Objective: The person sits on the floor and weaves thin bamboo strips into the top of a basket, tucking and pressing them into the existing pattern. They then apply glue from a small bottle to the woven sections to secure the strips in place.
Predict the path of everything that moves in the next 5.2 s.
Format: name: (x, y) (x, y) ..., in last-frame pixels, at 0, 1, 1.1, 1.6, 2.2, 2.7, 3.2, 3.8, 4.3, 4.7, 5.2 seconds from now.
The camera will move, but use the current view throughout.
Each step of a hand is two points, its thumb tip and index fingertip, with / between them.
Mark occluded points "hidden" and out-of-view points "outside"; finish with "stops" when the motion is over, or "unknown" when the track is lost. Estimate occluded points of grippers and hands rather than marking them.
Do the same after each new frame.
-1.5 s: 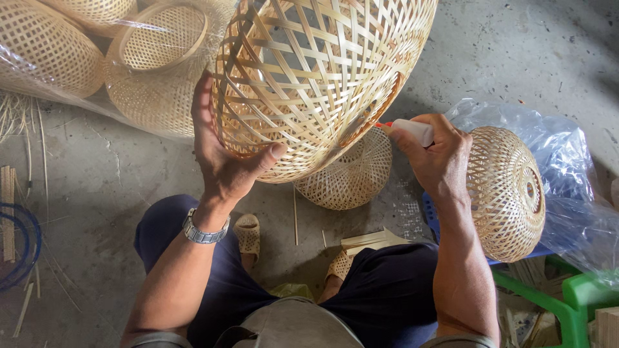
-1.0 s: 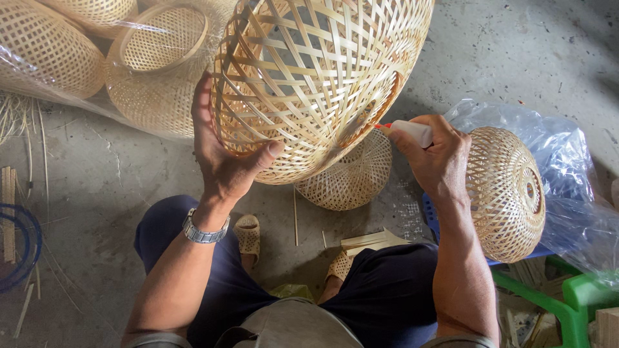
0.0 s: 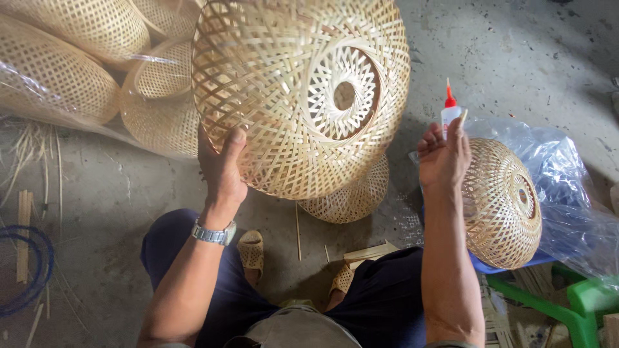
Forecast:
woven bamboo basket: (302, 87) (344, 118) (343, 133) (351, 158) (386, 125) (375, 118) (395, 129) (397, 132) (389, 139) (386, 107) (401, 133)
small glue bottle with red nozzle: (451, 117) (453, 109) (453, 108) (458, 113) (526, 107) hidden hidden hidden hidden hidden hidden
left hand: (239, 135)/(216, 104) (238, 147)/(244, 104) (239, 146)/(238, 103) (257, 160)/(266, 147) (234, 146)/(260, 145) (259, 159)/(253, 111) (245, 188)/(233, 118) (242, 187)/(234, 135) (237, 184)/(222, 135) (264, 182)/(252, 143) (265, 185)/(258, 144)
right hand: (459, 121)/(445, 123) (461, 112)/(444, 110) (460, 110)/(441, 112) (474, 113)/(459, 114) (533, 128)/(514, 117) (511, 114)/(490, 104) (531, 101)/(507, 91) (538, 95)/(514, 83) (543, 96)/(518, 81) (496, 124)/(476, 106) (489, 131)/(470, 111)

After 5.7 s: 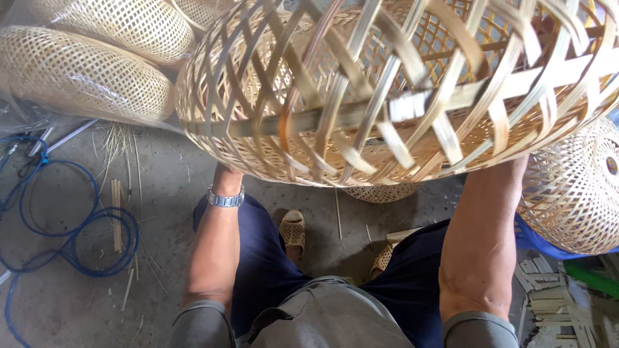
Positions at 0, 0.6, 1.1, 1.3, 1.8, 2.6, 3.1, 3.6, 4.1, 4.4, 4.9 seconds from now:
woven bamboo basket: (406, 82) (373, 57) (358, 53) (365, 44) (361, 49) (354, 56) (308, 44) (296, 60) (294, 63) (295, 64) (293, 69)
small glue bottle with red nozzle: hidden hidden hidden hidden (526, 53) (521, 81) (432, 137) (403, 141) (396, 139) stops
left hand: (265, 140)/(239, 106) (259, 134)/(228, 97) (262, 139)/(226, 97) (265, 145)/(235, 96) (257, 140)/(219, 78) (286, 168)/(195, 102) (267, 155)/(167, 92) (254, 141)/(171, 85) (253, 138)/(173, 86) (253, 137)/(176, 85) (242, 131)/(183, 84)
right hand: (589, 47)/(557, 18) (600, 54)/(561, 15) (595, 71)/(556, 30) outside/(584, 5) (542, 61)/(521, 52) (535, 89)/(523, 83) (431, 140)/(434, 130) (392, 146)/(403, 134) (384, 144)/(398, 131) stops

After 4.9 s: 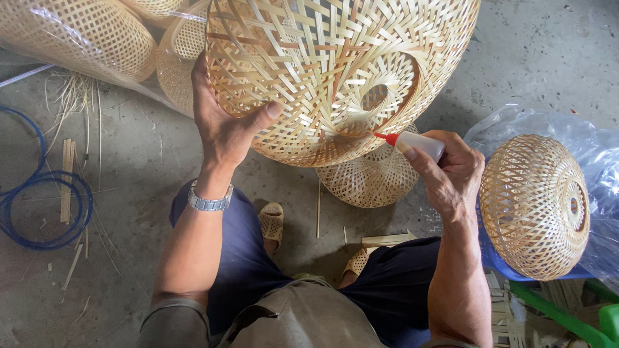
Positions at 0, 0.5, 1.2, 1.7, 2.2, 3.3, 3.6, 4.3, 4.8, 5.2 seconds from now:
woven bamboo basket: (340, 60) (336, 67) (332, 66) (331, 65) (331, 66) (331, 64) (330, 65) (329, 64) (328, 73) (350, 104)
small glue bottle with red nozzle: (417, 146) (415, 146) (420, 141) (419, 141) (425, 138) (428, 134) (426, 134) (427, 134) (462, 129) (426, 159)
left hand: (276, 113)/(218, 51) (272, 104)/(226, 49) (269, 105)/(226, 52) (268, 104)/(225, 52) (269, 106)/(226, 52) (274, 111)/(223, 52) (275, 110)/(224, 54) (273, 109)/(224, 53) (269, 95)/(235, 56) (310, 95)/(298, 80)
right hand: (407, 149)/(419, 141) (405, 149)/(416, 141) (411, 144)/(420, 137) (409, 144)/(419, 136) (414, 139)/(426, 133) (418, 134)/(430, 128) (415, 134)/(427, 127) (417, 133)/(429, 127) (460, 135)/(459, 126) (413, 160)/(414, 155)

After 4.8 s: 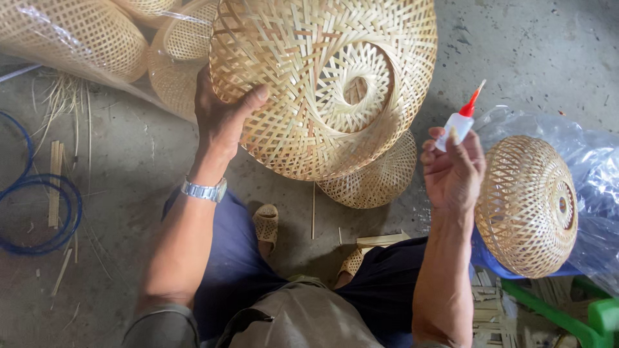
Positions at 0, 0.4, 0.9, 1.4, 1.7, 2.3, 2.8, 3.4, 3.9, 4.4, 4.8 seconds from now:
woven bamboo basket: (323, 72) (345, 104) (342, 122) (342, 121) (342, 123) (341, 125) (340, 125) (340, 125) (342, 122) (386, 99) (409, 94)
small glue bottle with red nozzle: (457, 129) (421, 158) (369, 174) (383, 173) (379, 170) (376, 170) (375, 171) (375, 171) (394, 174) (450, 180) (535, 144)
left hand: (264, 95)/(229, 56) (305, 95)/(293, 80) (313, 112)/(291, 103) (313, 114)/(288, 100) (314, 115)/(289, 102) (314, 116)/(275, 101) (314, 116)/(286, 104) (315, 118)/(285, 105) (313, 117)/(288, 104) (318, 118)/(296, 75) (317, 113)/(316, 77)
right hand: (455, 135)/(453, 126) (408, 160)/(409, 155) (358, 172)/(375, 158) (368, 173)/(371, 161) (364, 172)/(370, 157) (363, 172)/(368, 157) (361, 173)/(367, 160) (361, 174)/(366, 161) (382, 173)/(386, 167) (441, 169)/(443, 164) (521, 137)/(527, 132)

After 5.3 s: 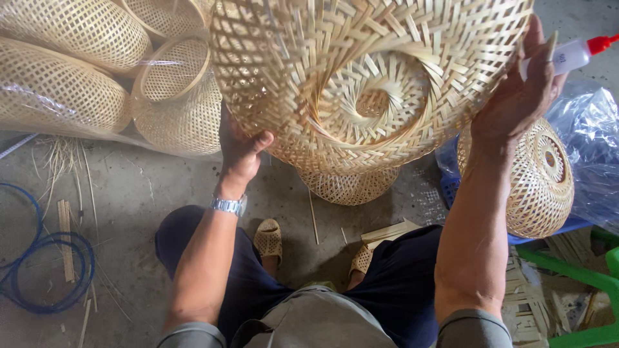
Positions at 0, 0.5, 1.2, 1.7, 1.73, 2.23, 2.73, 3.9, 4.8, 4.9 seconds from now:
woven bamboo basket: (369, 60) (411, 94) (348, 84) (350, 83) (350, 83) (348, 83) (355, 91) (329, 110) (327, 116) (327, 117)
small glue bottle with red nozzle: (567, 57) (563, 87) (557, 57) (386, 114) (383, 115) (378, 118) (515, 107) (544, 136) (537, 146) (532, 146)
woven bamboo basket: (517, 177) (517, 177) (517, 177) (517, 177) (517, 177) (517, 177) (517, 177) (501, 159) (486, 166) (487, 166)
left hand: (268, 139)/(245, 85) (314, 194)/(263, 102) (280, 170)/(247, 122) (295, 159)/(264, 122) (295, 159)/(264, 122) (295, 160)/(264, 124) (275, 150)/(269, 122) (285, 147)/(267, 125) (289, 149)/(263, 123) (290, 148)/(263, 123)
right hand: (543, 55)/(558, 37) (517, 89)/(506, 66) (528, 54)/(536, 48) (367, 121)/(381, 102) (365, 121)/(380, 103) (361, 123)/(377, 105) (483, 99)/(505, 92) (511, 139)/(524, 137) (516, 149)/(522, 150) (513, 149)/(518, 149)

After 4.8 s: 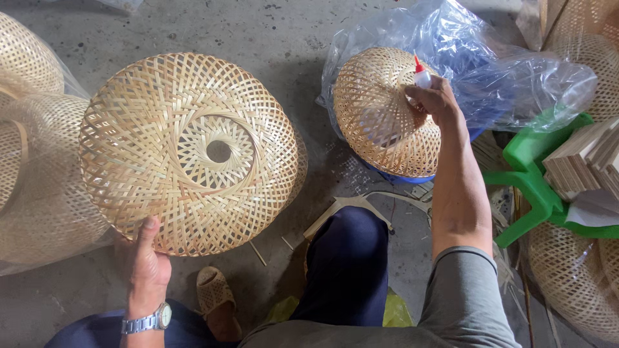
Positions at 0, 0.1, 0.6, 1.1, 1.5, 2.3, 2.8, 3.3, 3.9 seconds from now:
woven bamboo basket: (190, 155) (189, 155) (185, 156) (186, 153) (188, 153) (179, 132) (180, 124) (242, 76) (281, 57)
small glue bottle with red nozzle: (423, 78) (418, 80) (416, 86) (417, 86) (424, 87) (392, 152) (403, 217) (380, 209) (380, 234)
woven bamboo basket: (391, 112) (391, 112) (405, 110) (404, 109) (405, 113) (400, 113) stops
left hand: (152, 223)/(118, 197) (152, 222)/(117, 197) (151, 224)/(119, 196) (153, 222)/(121, 196) (153, 221)/(126, 194) (139, 206)/(149, 184) (142, 179)/(160, 163) (210, 109)/(215, 107) (260, 71)/(262, 76)
right hand: (406, 89)/(412, 86) (403, 91)/(408, 88) (401, 96)/(413, 88) (401, 98)/(420, 76) (401, 92)/(416, 80) (373, 156)/(376, 149) (393, 223)/(392, 214) (368, 212)/(372, 200) (369, 235)/(374, 226)

